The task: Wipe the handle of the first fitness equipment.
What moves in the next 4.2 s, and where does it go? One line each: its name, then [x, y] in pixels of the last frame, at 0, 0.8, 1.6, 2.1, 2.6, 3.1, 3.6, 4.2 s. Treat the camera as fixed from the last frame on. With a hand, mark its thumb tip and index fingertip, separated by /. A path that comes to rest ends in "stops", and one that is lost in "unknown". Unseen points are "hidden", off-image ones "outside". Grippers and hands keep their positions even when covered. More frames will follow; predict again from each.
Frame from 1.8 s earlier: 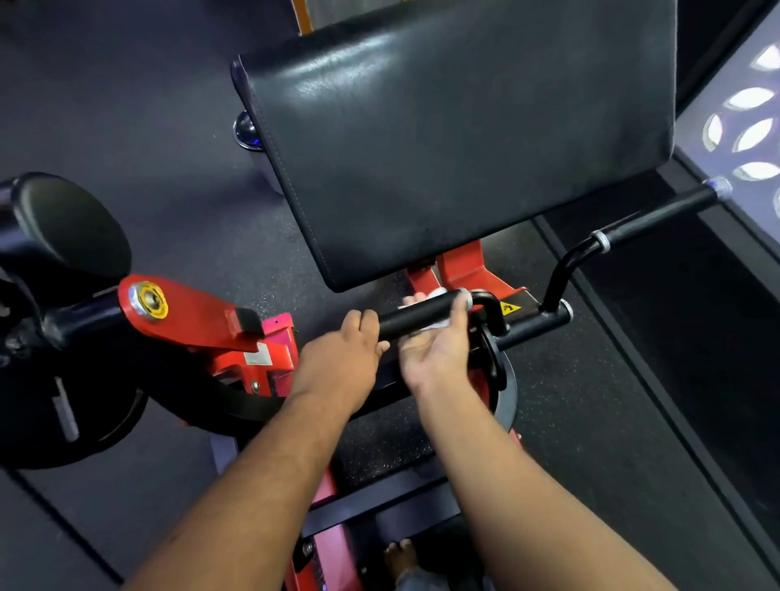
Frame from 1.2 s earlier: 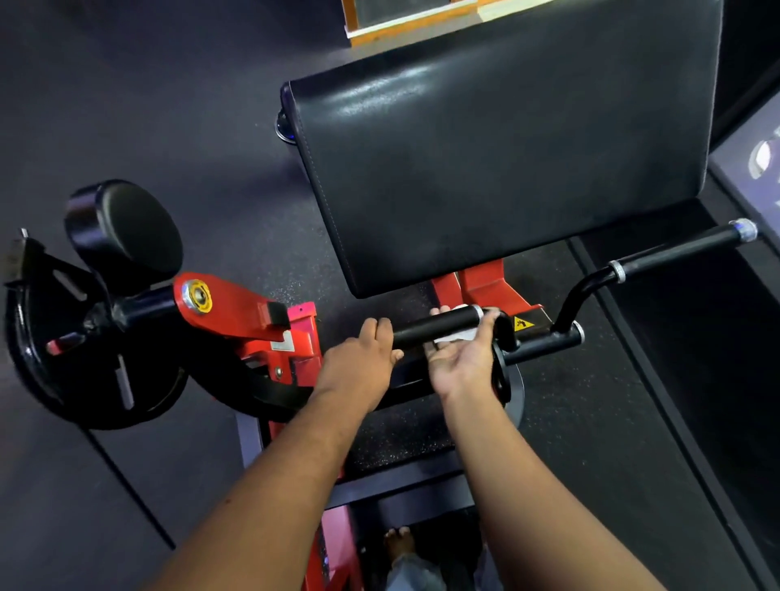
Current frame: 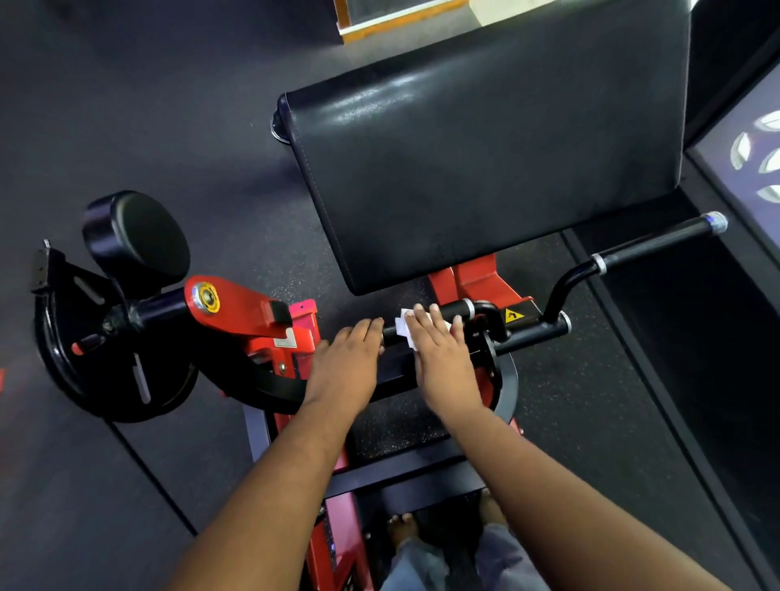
white cleaning wipe: [406, 327] [435, 307] [395, 326] [440, 313] [396, 326] [387, 338] [349, 487] outside
left hand: [374, 345]/[376, 314] [365, 353]/[375, 312] [360, 357]/[375, 311] [361, 356]/[375, 311] [361, 358]/[375, 310] [376, 378]/[367, 324] [329, 572]/[291, 517] outside
right hand: [425, 346]/[411, 309] [439, 312]/[439, 301] [402, 355]/[402, 317] [447, 330]/[449, 304] [403, 347]/[401, 315] [412, 360]/[393, 329] [369, 493]/[360, 481] outside

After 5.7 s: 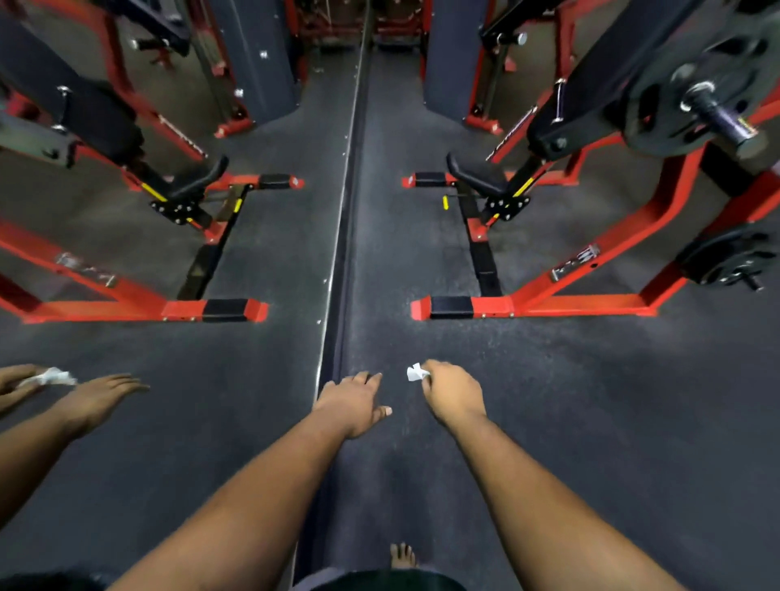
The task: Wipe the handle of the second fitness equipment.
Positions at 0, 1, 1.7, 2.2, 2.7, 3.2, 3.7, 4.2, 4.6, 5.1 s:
white cleaning wipe: [417, 372] [498, 166] [512, 114] [561, 91] [571, 104] [564, 109] [563, 111] [562, 99] [565, 108] [565, 90]
left hand: [390, 405]/[378, 368] [466, 173]/[467, 159] [479, 117]/[492, 110] [537, 86]/[554, 82] [555, 91]/[571, 93] [554, 84]/[572, 83] stops
right hand: [429, 375]/[425, 372] [501, 167]/[502, 172] [512, 115]/[512, 119] [558, 93]/[563, 93] [565, 107]/[573, 105] [553, 110]/[562, 113] [551, 112]/[563, 114] [547, 100]/[561, 103] [556, 110]/[562, 111] [558, 89]/[568, 93]

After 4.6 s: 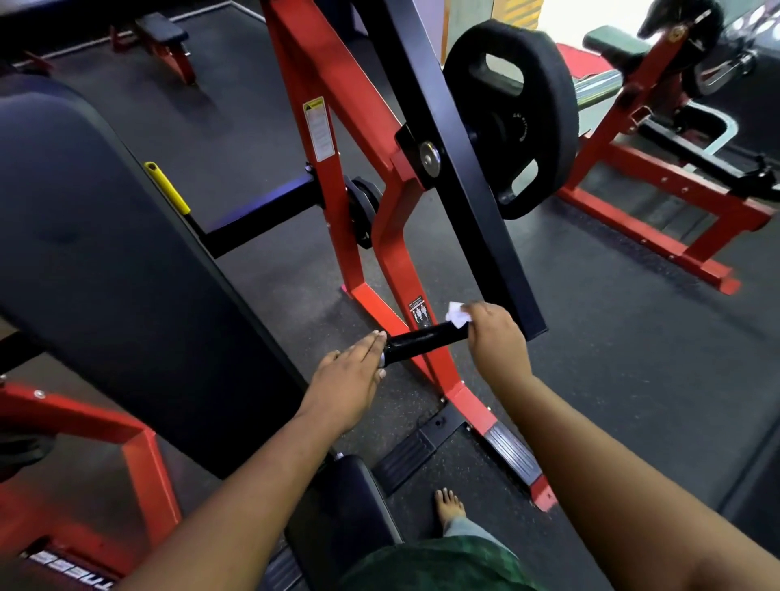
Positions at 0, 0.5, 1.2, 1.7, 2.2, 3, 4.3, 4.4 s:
white cleaning wipe: [458, 314] [432, 322] [439, 330] [436, 325] [436, 325] [405, 345] [473, 331] [464, 322]
left hand: [380, 367]/[378, 330] [381, 370]/[378, 327] [394, 359]/[385, 324] [389, 367]/[379, 325] [380, 375]/[371, 329] [386, 362]/[384, 330] [396, 358]/[387, 326] [399, 357]/[390, 325]
right hand: [478, 325]/[469, 316] [444, 333]/[435, 317] [453, 348]/[441, 322] [448, 335]/[435, 330] [452, 334]/[441, 326] [424, 368]/[403, 341] [477, 352]/[478, 327] [471, 342]/[469, 315]

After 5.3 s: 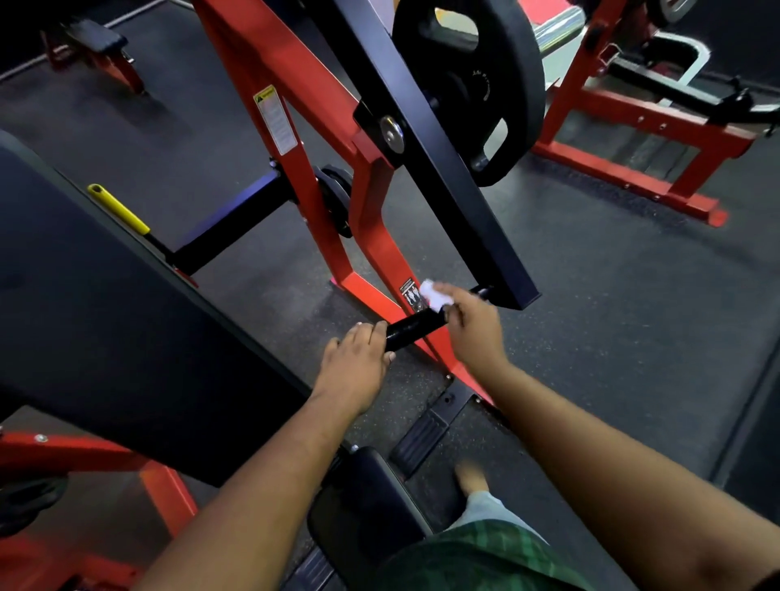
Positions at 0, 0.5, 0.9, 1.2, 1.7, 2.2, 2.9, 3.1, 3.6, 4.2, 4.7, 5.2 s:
white cleaning wipe: [435, 295] [414, 323] [411, 337] [468, 327] [468, 330] [461, 316] [433, 297] [397, 315] [398, 315] [392, 334] [414, 326] [432, 312]
left hand: [390, 349]/[379, 321] [388, 352]/[378, 320] [389, 350]/[379, 319] [389, 350]/[378, 320] [390, 349]/[379, 321] [391, 350]/[380, 322] [382, 361]/[372, 319] [374, 360]/[358, 317] [372, 363]/[353, 322] [368, 356]/[362, 324] stops
right hand: [453, 306]/[435, 286] [436, 335]/[418, 312] [423, 359]/[408, 331] [467, 329]/[459, 321] [463, 338]/[457, 327] [463, 323]/[454, 309] [454, 303]/[440, 298] [402, 319]/[407, 325] [399, 319]/[407, 322] [416, 350]/[392, 327] [434, 342]/[414, 317] [443, 324]/[428, 311]

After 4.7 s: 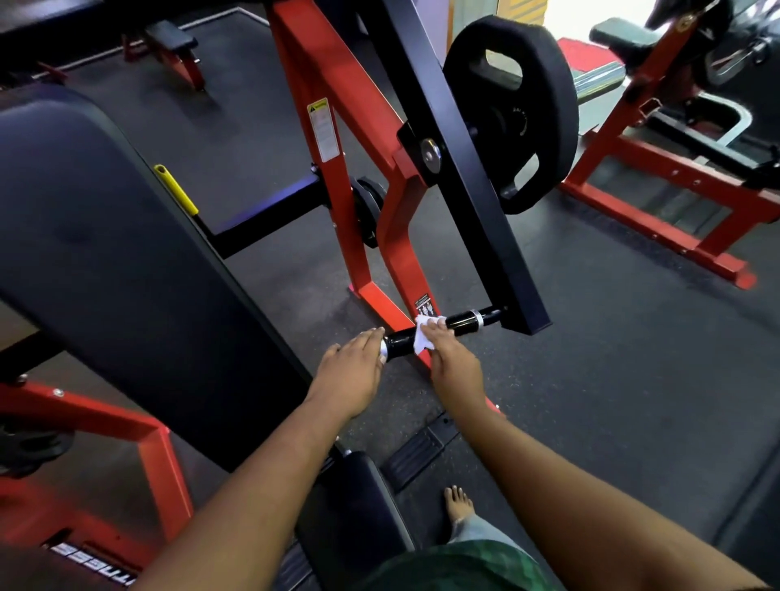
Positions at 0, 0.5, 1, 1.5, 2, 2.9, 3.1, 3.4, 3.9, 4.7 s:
white cleaning wipe: [425, 333] [445, 322] [433, 328] [473, 353] [412, 365] [430, 351] [420, 365] [457, 319] [453, 308] [393, 324]
right hand: [442, 351]/[427, 325] [453, 335]/[440, 321] [445, 345]/[433, 320] [470, 358]/[467, 349] [410, 377]/[408, 361] [430, 347]/[420, 343] [429, 374]/[421, 348] [458, 339]/[450, 322] [469, 325]/[455, 302] [403, 348]/[388, 322]

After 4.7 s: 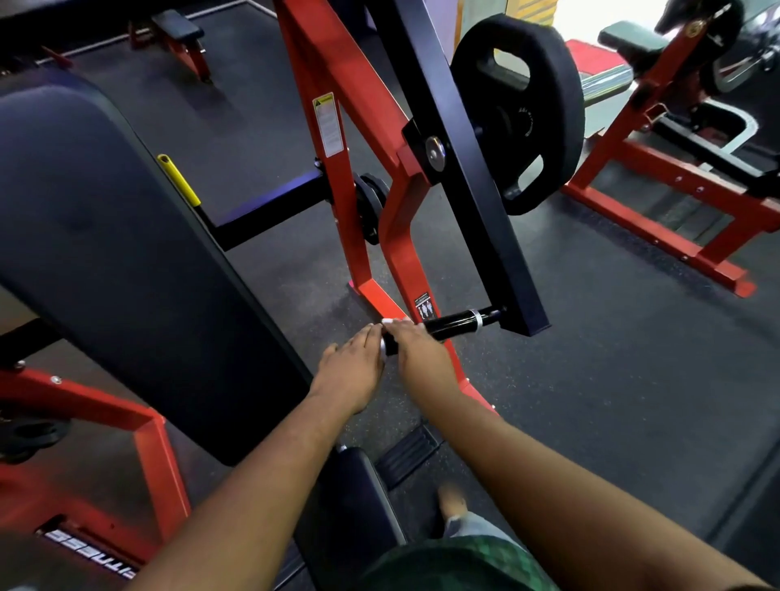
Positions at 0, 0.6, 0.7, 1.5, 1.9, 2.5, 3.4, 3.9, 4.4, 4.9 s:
white cleaning wipe: [392, 322] [393, 326] [390, 345] [474, 330] [417, 367] [441, 364] [393, 329] [283, 513] outside outside
left hand: [381, 352]/[375, 323] [381, 350]/[375, 324] [381, 351]/[374, 325] [380, 353]/[375, 322] [381, 354]/[375, 323] [381, 353]/[375, 321] [375, 384]/[356, 338] outside/[196, 539] outside outside
right hand: [402, 345]/[388, 319] [406, 358]/[387, 328] [411, 368]/[391, 335] [470, 336]/[479, 323] [423, 372]/[419, 359] [453, 369]/[441, 358] [410, 354]/[390, 329] [294, 509]/[279, 497] outside outside

